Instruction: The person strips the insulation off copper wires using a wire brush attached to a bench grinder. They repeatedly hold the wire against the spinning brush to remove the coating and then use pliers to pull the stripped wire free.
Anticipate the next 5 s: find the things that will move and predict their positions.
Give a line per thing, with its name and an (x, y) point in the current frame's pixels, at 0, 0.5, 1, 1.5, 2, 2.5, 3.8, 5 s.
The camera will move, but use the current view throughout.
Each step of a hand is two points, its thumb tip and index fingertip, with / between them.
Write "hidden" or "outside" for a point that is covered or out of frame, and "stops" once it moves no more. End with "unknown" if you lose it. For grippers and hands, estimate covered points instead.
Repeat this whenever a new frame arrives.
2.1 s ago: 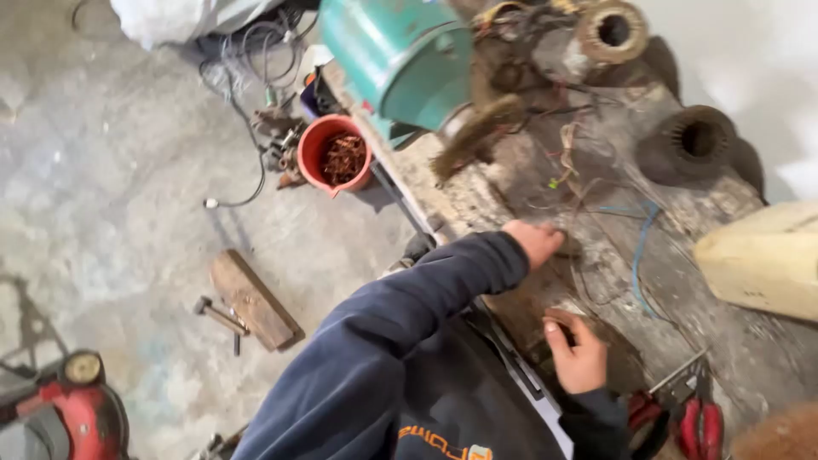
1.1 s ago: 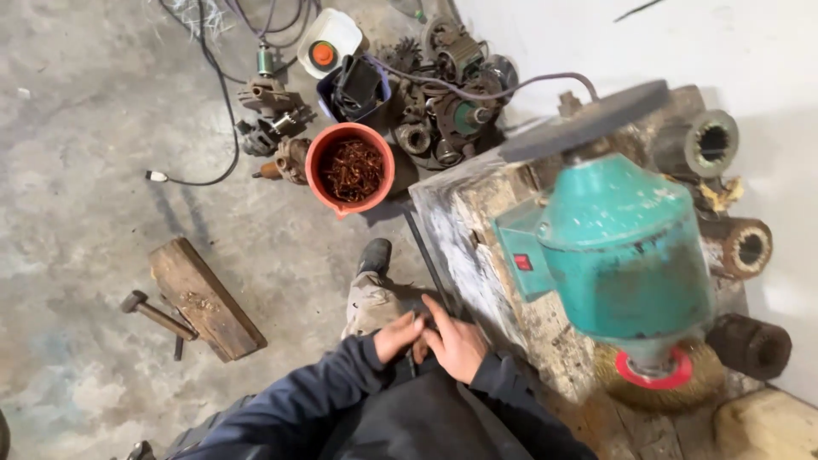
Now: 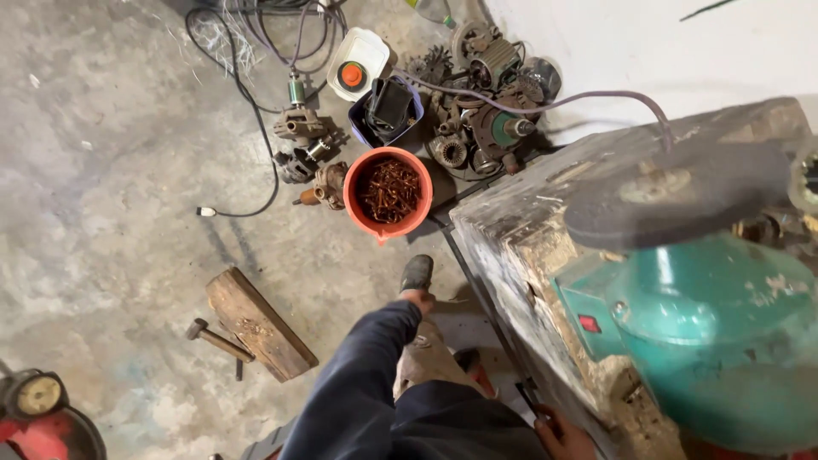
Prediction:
white insulated wire: outside outside outside (680, 427) outside outside (645, 458) outside
left hand: (435, 299)/(431, 291) (389, 288)/(384, 277) outside outside outside outside (581, 389)/(569, 370) outside
right hand: (537, 419)/(540, 410) (537, 440)/(537, 419) outside outside outside outside outside outside

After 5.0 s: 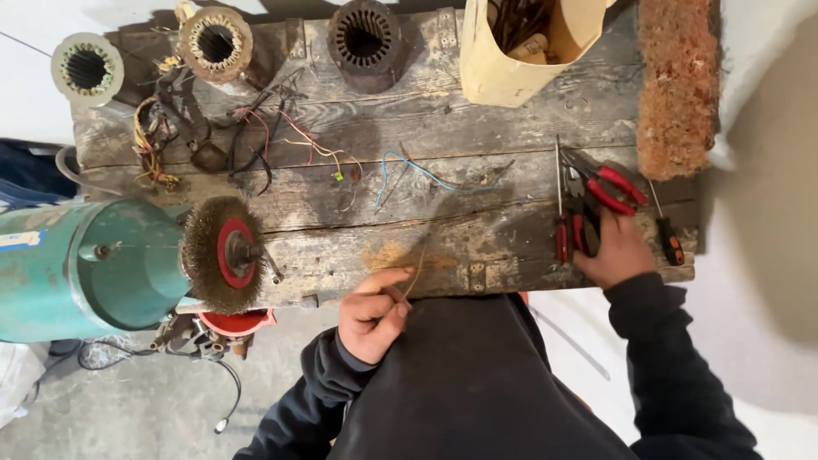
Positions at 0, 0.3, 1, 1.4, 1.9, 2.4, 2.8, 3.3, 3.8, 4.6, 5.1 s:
white insulated wire: (405, 295) (402, 308) (396, 296) (418, 294) (438, 278) (426, 281) (428, 278) (432, 285) (443, 292) (450, 290) (430, 303)
pliers with black and red handles: (583, 224) (617, 261) (461, 259) (493, 239) (484, 284) (507, 276) (465, 280) (460, 281) (458, 272) (463, 269) (451, 277)
left hand: (401, 305)/(390, 324) (400, 320)/(401, 332) (400, 311)/(389, 321) (397, 329)/(380, 335) (388, 283)/(377, 240) (434, 285)/(436, 310) (434, 285)/(445, 305) (441, 290)/(449, 299) (438, 295)/(441, 310) (445, 291)/(450, 314) (440, 308)/(436, 299)
right hand: (574, 249)/(603, 201) (622, 298)/(601, 250) (448, 258)/(436, 244) (467, 239)/(468, 234) (456, 282)/(457, 275) (484, 313)/(481, 289) (478, 294)/(463, 254) (462, 295)/(455, 256) (452, 277)/(462, 235) (445, 276)/(464, 232) (441, 292)/(447, 241)

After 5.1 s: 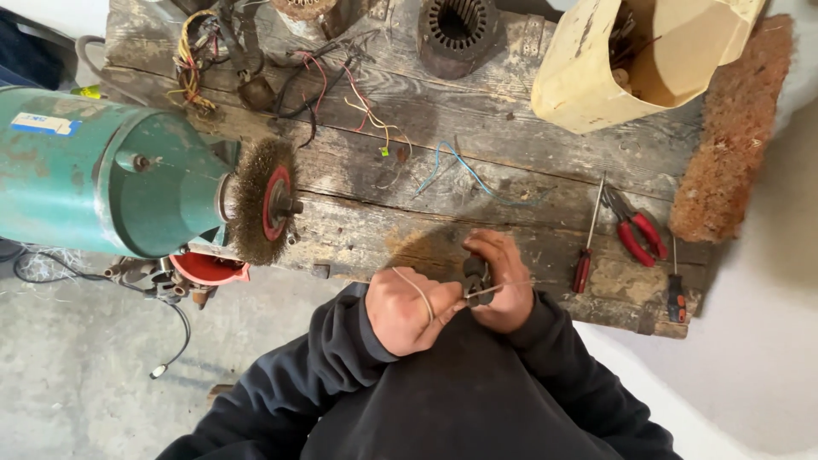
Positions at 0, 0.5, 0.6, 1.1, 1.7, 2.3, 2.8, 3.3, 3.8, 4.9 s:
white insulated wire: (454, 299) (447, 306) (418, 309) (261, 399) (181, 427) (194, 387) (199, 368) (257, 319) (263, 312) hidden
pliers with black and red handles: (476, 277) (463, 283) (444, 290) (311, 336) (244, 359) (242, 331) (238, 323) (295, 287) (293, 286) (308, 290)
left hand: (458, 307)/(456, 297) (446, 315)/(445, 306) (420, 320)/(424, 312) (263, 420)/(268, 387) (179, 443)/(186, 414) (190, 395)/(198, 374) (196, 376)/(204, 358) (256, 323)/(261, 313) (261, 316)/(267, 307) (285, 310)/(293, 308)
right hand: (450, 292)/(470, 242) (447, 300)/(453, 257) (445, 307)/(429, 262) (329, 354)/(297, 337) (257, 371)/(232, 356) (254, 344)/(238, 334) (249, 334)/(236, 327) (302, 298)/(295, 292) (302, 296)/(296, 293) (308, 295)/(314, 286)

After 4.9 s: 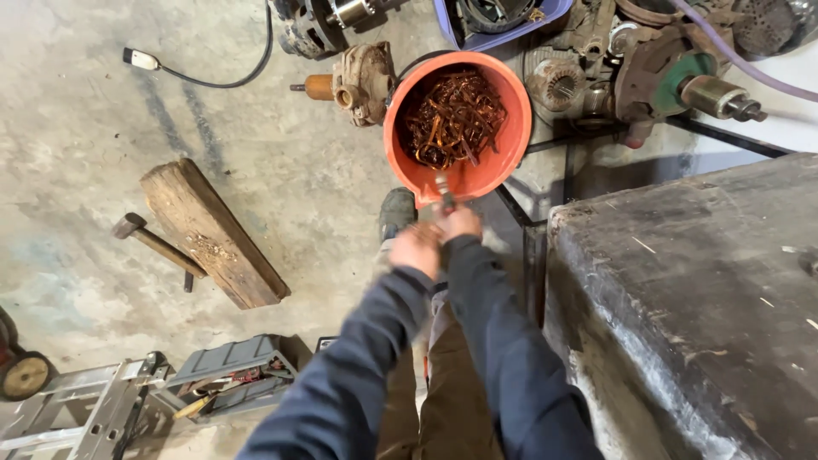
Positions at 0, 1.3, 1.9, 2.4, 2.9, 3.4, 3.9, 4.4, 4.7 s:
pliers with black and red handles: (446, 201) outside outside outside outside outside outside outside outside
left hand: (435, 228)/(439, 234) outside outside outside outside outside outside outside outside
right hand: (442, 210)/(455, 206) outside outside outside outside outside outside outside outside

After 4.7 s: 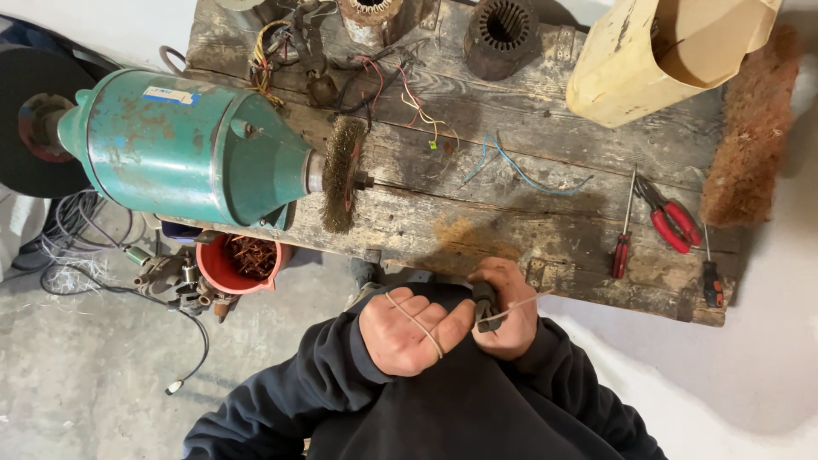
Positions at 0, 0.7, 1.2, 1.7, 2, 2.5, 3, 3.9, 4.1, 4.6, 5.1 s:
white insulated wire: (452, 340) (451, 364) (450, 377) (441, 376) (391, 365) (437, 365) (449, 360) (394, 374) (367, 326) (458, 340) (471, 347)
pliers with black and red handles: (486, 307) (471, 362) (478, 368) (480, 366) (578, 356) (464, 328) (477, 332) (594, 349) (554, 358) (473, 334) (485, 339)
left hand: (442, 328)/(467, 299) (454, 373)/(446, 378) (454, 387)/(457, 383) (446, 388)/(448, 385) (372, 386)/(383, 384) (437, 344)/(447, 321) (432, 351)/(459, 315) (361, 385)/(377, 373) (338, 345)/(358, 330) (454, 341)/(464, 361) (468, 349)/(480, 371)
right hand: (471, 307)/(475, 276) (456, 377)/(457, 352) (462, 382)/(466, 360) (462, 375)/(470, 355) (553, 372)/(569, 357) (450, 337)/(446, 302) (463, 333)/(463, 307) (544, 363)/(563, 361) (528, 364)/(540, 351) (452, 344)/(452, 303) (462, 346)/(466, 303)

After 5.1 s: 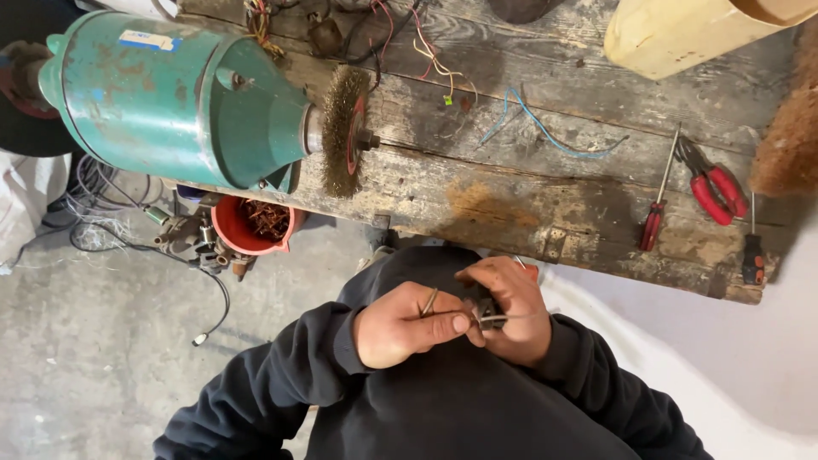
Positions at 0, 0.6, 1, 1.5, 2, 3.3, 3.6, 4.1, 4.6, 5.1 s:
white insulated wire: (467, 319) (452, 360) (436, 363) (411, 322) (421, 342) (438, 363) (444, 364) (442, 365) (428, 367) (421, 361)
pliers with black and red handles: (484, 309) (488, 351) (477, 346) (526, 301) (458, 305) (489, 349) (493, 345) (495, 341) (493, 339) (494, 332)
left hand: (463, 323)/(476, 344) (445, 379)/(450, 387) (429, 378)/(442, 380) (409, 328)/(411, 310) (428, 322)/(438, 295) (433, 377)/(433, 369) (437, 381)/(433, 372) (436, 383)/(434, 375) (420, 384)/(418, 376) (412, 378)/(414, 365)
right hand: (460, 315)/(464, 272) (463, 356)/(478, 342) (464, 357)/(473, 341) (510, 314)/(503, 278) (446, 305)/(441, 277) (469, 362)/(474, 342) (472, 361)/(478, 337) (475, 358)/(485, 336) (473, 351)/(483, 332) (473, 348)/(481, 329)

